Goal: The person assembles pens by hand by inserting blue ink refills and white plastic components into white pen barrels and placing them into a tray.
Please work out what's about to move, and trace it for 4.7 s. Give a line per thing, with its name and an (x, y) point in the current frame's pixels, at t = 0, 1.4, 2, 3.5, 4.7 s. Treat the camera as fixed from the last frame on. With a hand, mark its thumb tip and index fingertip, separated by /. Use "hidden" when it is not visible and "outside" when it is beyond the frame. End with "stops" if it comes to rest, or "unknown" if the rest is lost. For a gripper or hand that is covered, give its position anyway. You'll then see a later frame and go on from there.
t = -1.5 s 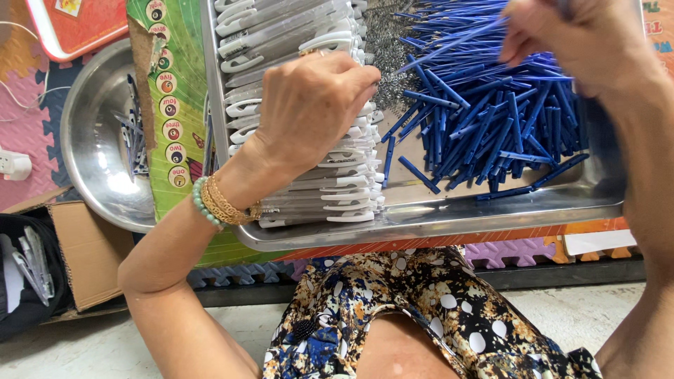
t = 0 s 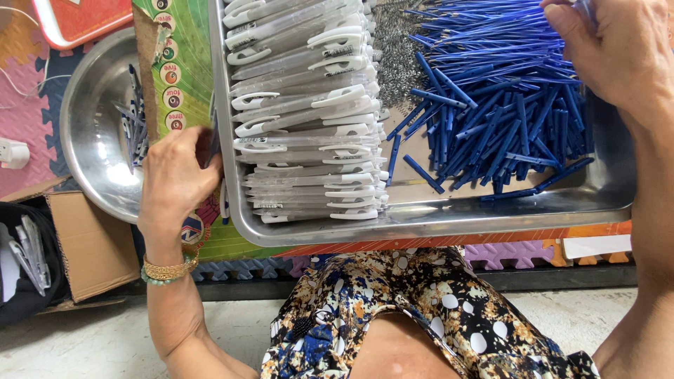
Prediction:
white and clear pen with blue button: (586, 11) (561, 36) (554, 47) (510, 19) (510, 38)
clear pen barrel with white clip: (214, 137) (363, 93) (386, 99) (409, 137) (334, 39)
thin blue ink refill: hidden (361, 115) (385, 122) (401, 149) hidden
left hand: (216, 154)/(207, 146) (358, 122)/(380, 72) (390, 115)/(406, 72) (410, 151)/(439, 95) (465, 98)/(435, 68)
right hand: (556, 8)/(563, 2) (425, 84)/(445, 61) (421, 80)/(444, 62) (455, 52)/(448, 64) (473, 48)/(449, 76)

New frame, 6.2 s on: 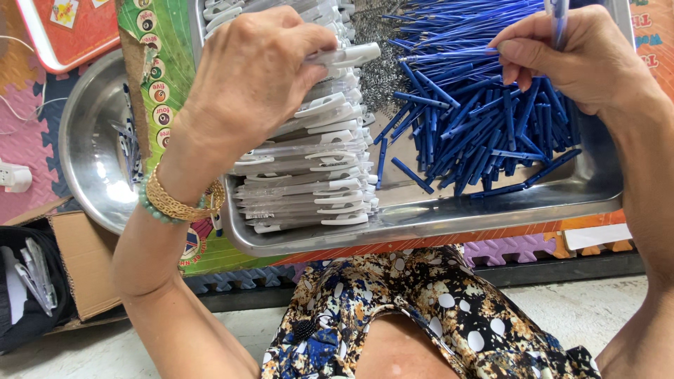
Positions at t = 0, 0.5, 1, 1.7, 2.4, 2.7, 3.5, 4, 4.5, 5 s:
white and clear pen with blue button: (558, 19) (512, 51) (540, 39) (546, 33) (549, 16) (548, 19) (530, 78) (530, 75) (533, 85) (575, 137)
clear pen barrel with white clip: (321, 61) (318, 75) (295, 157) (300, 146) hidden hidden hidden hidden hidden hidden
clear pen barrel with white clip: (181, 143) (181, 143) (181, 143) (181, 143) (186, 128) (196, 129) (352, 110) (369, 114) (374, 115) (373, 122)
thin blue ink refill: hidden hidden hidden hidden hidden hidden (355, 131) (370, 131) (374, 133) (372, 143)
blue plastic plunger tube: hidden hidden hidden hidden hidden hidden (360, 6) (385, 19) (387, 20) (399, 22)
left hand: (326, 67)/(330, 46) (324, 85)/(327, 63) (303, 164)/(303, 143) (335, 175)/(332, 111) (201, 155)/(182, 120) (197, 150)/(185, 127) (353, 130)/(370, 82) (372, 123)/(391, 77) (383, 129)/(388, 82) (379, 138)/(393, 81)
right hand: (502, 49)/(493, 54) (506, 54)/(502, 37) (517, 47)/(533, 45) (522, 46)/(544, 39) (538, 27)/(543, 3) (537, 26)/(543, 8) (429, 92)/(445, 75) (398, 88)/(419, 79) (393, 95)/(421, 89) (456, 72)/(457, 91)

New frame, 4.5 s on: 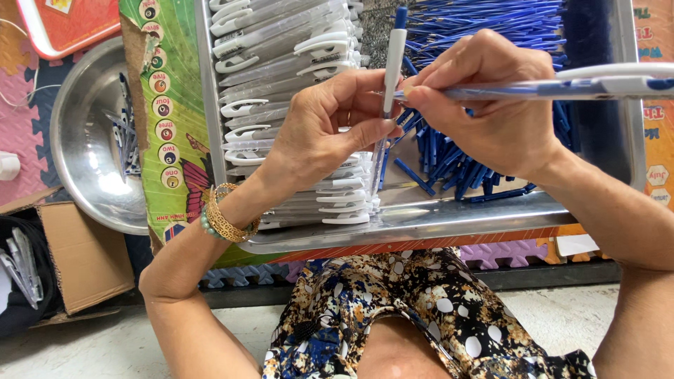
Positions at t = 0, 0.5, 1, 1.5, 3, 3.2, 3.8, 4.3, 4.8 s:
white and clear pen with blue button: (548, 89) (590, 143) (514, 30) hidden (598, 27) (590, 33) (594, 30) (577, 27) (589, 20)
clear pen barrel with white clip: (386, 114) (386, 120) (395, 160) (392, 180) (348, 179) (326, 151) (302, 179) stops
thin blue ink refill: (383, 132) (381, 141) (388, 174) (475, 84) (473, 74) (480, 56) (480, 62) (468, 73) hidden
blue plastic plunger tube: (400, 19) (413, 21) (478, 20) (538, 19) (510, 132) stops
left hand: (393, 128)/(400, 81) (390, 137)/(404, 81) (393, 176)/(421, 102) (392, 198)/(428, 121) (361, 184)/(397, 120) (327, 168)/(342, 133) (309, 185)/(312, 168) (392, 129)/(389, 96) (368, 81)/(377, 100)
right hand: (405, 94)/(433, 89) (473, 74)/(471, 92) (442, 74)/(428, 77) outside (558, 10)/(527, 28) outside/(533, 22) (566, 4)/(535, 15) (524, 36)/(503, 42) outside/(544, 14)

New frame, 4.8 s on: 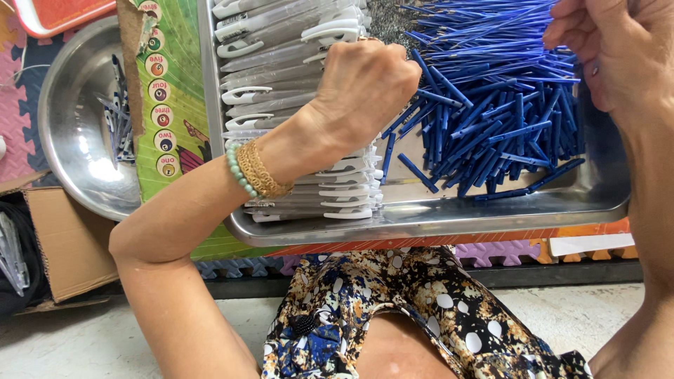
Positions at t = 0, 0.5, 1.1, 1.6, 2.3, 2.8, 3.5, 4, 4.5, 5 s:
white and clear pen with blue button: (603, 18) (610, 14) (608, 10) (612, 13) (630, 7) (570, 27) (512, 94) (511, 101) (466, 106) (424, 132)
clear pen barrel with white clip: hidden hidden hidden hidden (200, 104) (163, 52) (359, 123) (362, 135) (312, 149) (307, 171)
thin blue ink refill: hidden hidden hidden hidden hidden (169, 59) (358, 141) (360, 150) (358, 155) (357, 159)
blue plastic plunger tube: hidden hidden hidden hidden hidden hidden (358, 29) (370, 49) (295, 101) (274, 108)
left hand: (375, 72)/(383, 91) (183, 77)/(171, 44) (194, 144)/(186, 124) (218, 140)/(205, 131) (189, 128)/(198, 124) (153, 16)/(148, 23) (356, 144)/(379, 108) (361, 154)/(382, 93) (331, 181)/(325, 132) (320, 187)/(311, 140)
right hand: outside/(556, 11) outside/(560, 0) (574, 16)/outside (579, 12)/outside (604, 10)/(575, 35) outside/(546, 21) (422, 113)/(439, 98) (404, 122)/(420, 108) (342, 159)/(349, 139) (320, 169)/(328, 155)

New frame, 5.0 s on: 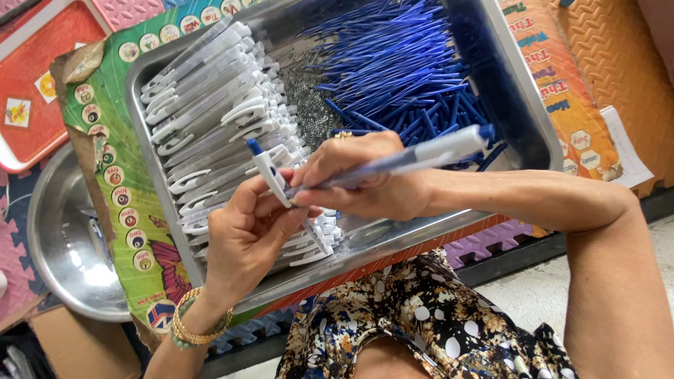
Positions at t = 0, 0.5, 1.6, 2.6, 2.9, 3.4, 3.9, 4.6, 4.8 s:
white and clear pen with blue button: (395, 163) (476, 181) (507, 69) (495, 46) (502, 46) (512, 47) (514, 39) hidden hidden
clear pen barrel with white clip: (290, 202) (326, 174) (339, 218) (336, 215) (317, 177) (288, 130) (270, 121) (257, 130) (257, 130)
thin blue ink refill: (336, 189) (335, 192) (416, 104) (414, 106) (427, 74) (424, 79) (425, 78) (448, 53) hidden
blue plastic plunger tube: (254, 146) (332, 90) (479, 51) (469, 148) stops
left hand: (303, 217)/(292, 172) (338, 185)/(348, 130) (346, 224)/(373, 163) (342, 211)/(367, 145) (324, 179)/(338, 135) (288, 133)/(288, 114) (281, 120)/(282, 93) (376, 110)/(370, 103) (357, 98)/(360, 116)
right hand: (299, 203)/(306, 190) (362, 172)/(364, 158) (515, 4)/(489, 28) (453, 51)/(438, 73) (484, 22)/(463, 45) (477, 27)/(457, 47) (472, 27)/(457, 48) (528, 10)/(521, 45) (551, 8)/(549, 40)

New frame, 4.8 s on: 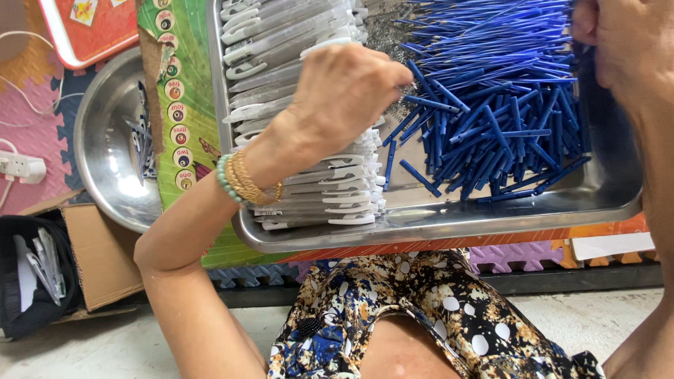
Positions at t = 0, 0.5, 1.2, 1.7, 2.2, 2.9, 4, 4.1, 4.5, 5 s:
white and clear pen with blue button: hidden hidden hidden hidden hidden (543, 56) (480, 191) (446, 203) (501, 15) (474, 26)
white and clear pen with blue button: hidden hidden hidden (215, 146) (192, 138) (334, 90) (371, 111) (370, 112) (385, 125) (388, 144)
left hand: (381, 81)/(384, 99) (195, 81)/(207, 57) (240, 144)/(237, 110) (228, 133)/(206, 100) (196, 126)/(194, 106) (346, 130)/(349, 60) (384, 134)/(385, 95) (380, 131)/(384, 92) (384, 150)/(404, 103) (388, 169)/(411, 104)
right hand: outside/(591, 16) outside/(569, 17) (611, 12)/(607, 32) outside/(581, 17) outside/(579, 12) (430, 93)/(449, 63) (393, 135)/(396, 109) (389, 137)/(389, 110) (444, 39)/(413, 25) (439, 50)/(430, 64)

